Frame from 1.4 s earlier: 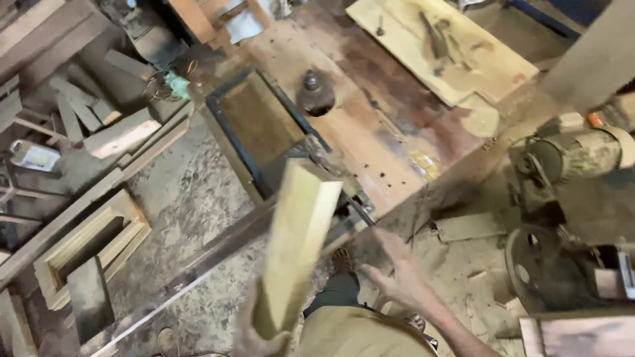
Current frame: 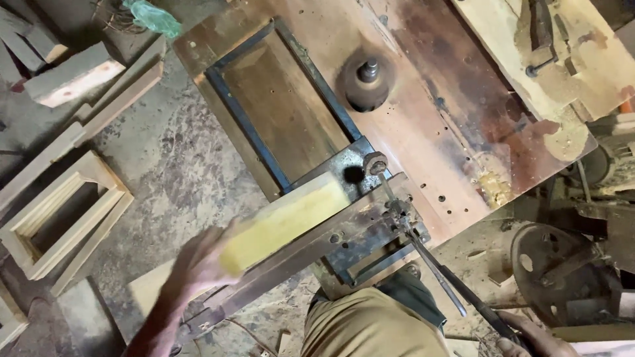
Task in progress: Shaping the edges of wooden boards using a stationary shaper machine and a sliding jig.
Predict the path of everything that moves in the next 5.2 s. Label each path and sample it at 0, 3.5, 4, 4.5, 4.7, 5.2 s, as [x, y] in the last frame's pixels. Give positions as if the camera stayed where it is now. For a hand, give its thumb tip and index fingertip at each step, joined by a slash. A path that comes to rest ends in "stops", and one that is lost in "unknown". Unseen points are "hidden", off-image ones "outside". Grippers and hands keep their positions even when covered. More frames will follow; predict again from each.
pale yellow wooden board: [273, 228] [288, 230] [308, 200] [310, 209] [311, 202] [306, 206]
left hand: [238, 280]/[233, 215] [266, 268]/[275, 234] [304, 218]/[302, 183] [300, 221]/[297, 188] [308, 226]/[300, 185] [327, 238]/[300, 184]

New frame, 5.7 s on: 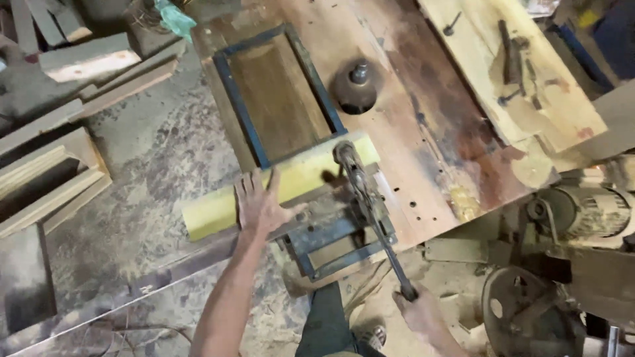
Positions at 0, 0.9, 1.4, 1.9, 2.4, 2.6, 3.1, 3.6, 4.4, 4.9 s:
pale yellow wooden board: [281, 186] [263, 158] [259, 153] [259, 148] [259, 144] [258, 144] [258, 141] [257, 140] [254, 136] [252, 135]
metal sliding jig with clamp lever: [327, 211] [318, 185] [314, 180] [315, 175] [314, 171] [313, 171] [312, 168] [312, 167] [309, 162] [307, 161]
left hand: [307, 206]/[276, 165] [292, 173]/[266, 138] [288, 168]/[261, 133] [286, 162]/[260, 129] [286, 159]/[259, 124] [285, 158]/[259, 124] [284, 156]/[259, 123] [284, 154]/[259, 121] [282, 150]/[257, 117] [280, 148]/[254, 115]
right hand: [396, 293]/[401, 297] [387, 243]/[379, 242] [381, 270]/[385, 236] [374, 253]/[383, 230] [370, 244]/[379, 228] [370, 247]/[379, 227] [370, 244]/[379, 225] [371, 244]/[377, 223] [367, 237]/[372, 224] [367, 234]/[377, 216]

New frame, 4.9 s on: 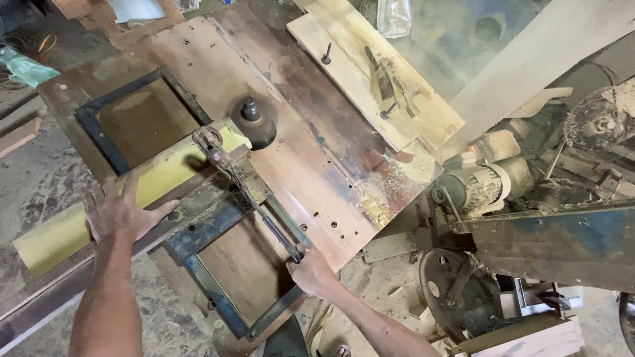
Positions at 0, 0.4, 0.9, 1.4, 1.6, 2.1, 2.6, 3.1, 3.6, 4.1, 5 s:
pale yellow wooden board: [137, 195] [136, 192] [134, 190] [134, 184] [131, 184] [121, 167] [179, 242] [190, 240] [207, 233] [184, 252] [171, 205]
metal sliding jig with clamp lever: [210, 210] [210, 207] [208, 206] [207, 202] [206, 202] [190, 185] [245, 258] [252, 261] [253, 265] [253, 267] [225, 235]
left hand: [176, 203]/[136, 172] [175, 201]/[138, 169] [173, 198]/[134, 167] [172, 196]/[133, 165] [170, 195]/[131, 163] [156, 174]/[118, 144] [185, 245]/[161, 222] [186, 245]/[172, 219] [193, 236]/[173, 224] [222, 268]/[176, 232] [189, 224]/[153, 202]
right hand: [291, 271]/[298, 248] [292, 276]/[292, 243] [288, 268]/[293, 249] [285, 262]/[287, 241] [285, 262]/[287, 242] [267, 237]/[277, 222] [347, 328]/[344, 323] [373, 341]/[359, 330] [344, 327]/[344, 306] [338, 320]/[342, 318] [315, 274]/[307, 259]

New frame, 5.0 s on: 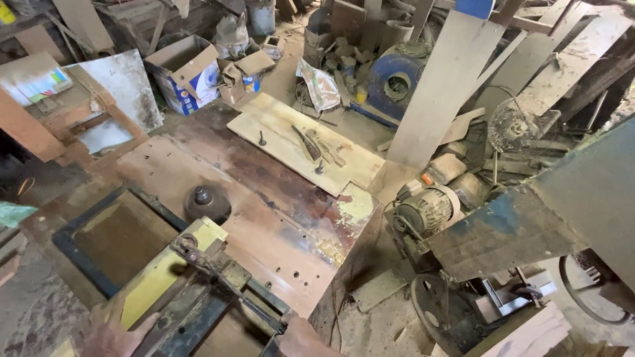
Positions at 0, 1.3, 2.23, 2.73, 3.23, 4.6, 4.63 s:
pale yellow wooden board: [142, 296] [126, 295] [123, 288] [118, 283] [114, 282] [177, 334] [177, 333]
metal sliding jig with clamp lever: [196, 311] [190, 297] [181, 294] [176, 288] [172, 284] outside outside
left hand: [160, 309]/[125, 297] [150, 303]/[113, 284] [142, 302]/[107, 278] [138, 298]/[104, 273] [137, 292]/[101, 271] [157, 349]/[149, 327] [156, 352]/[148, 326]
right hand: [290, 327]/[282, 315] [268, 332]/[272, 311] [261, 332]/[262, 306] [264, 333]/[259, 313] [254, 321]/[252, 307] outside outside

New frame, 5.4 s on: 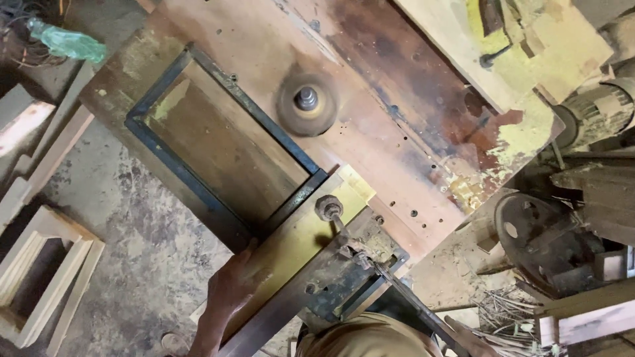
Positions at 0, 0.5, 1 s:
left hand: [270, 270]/[255, 241] [269, 268]/[251, 240] [319, 295]/[269, 254]
right hand: [440, 322]/[445, 316] [440, 333]/[432, 315] [428, 321]/[429, 316]

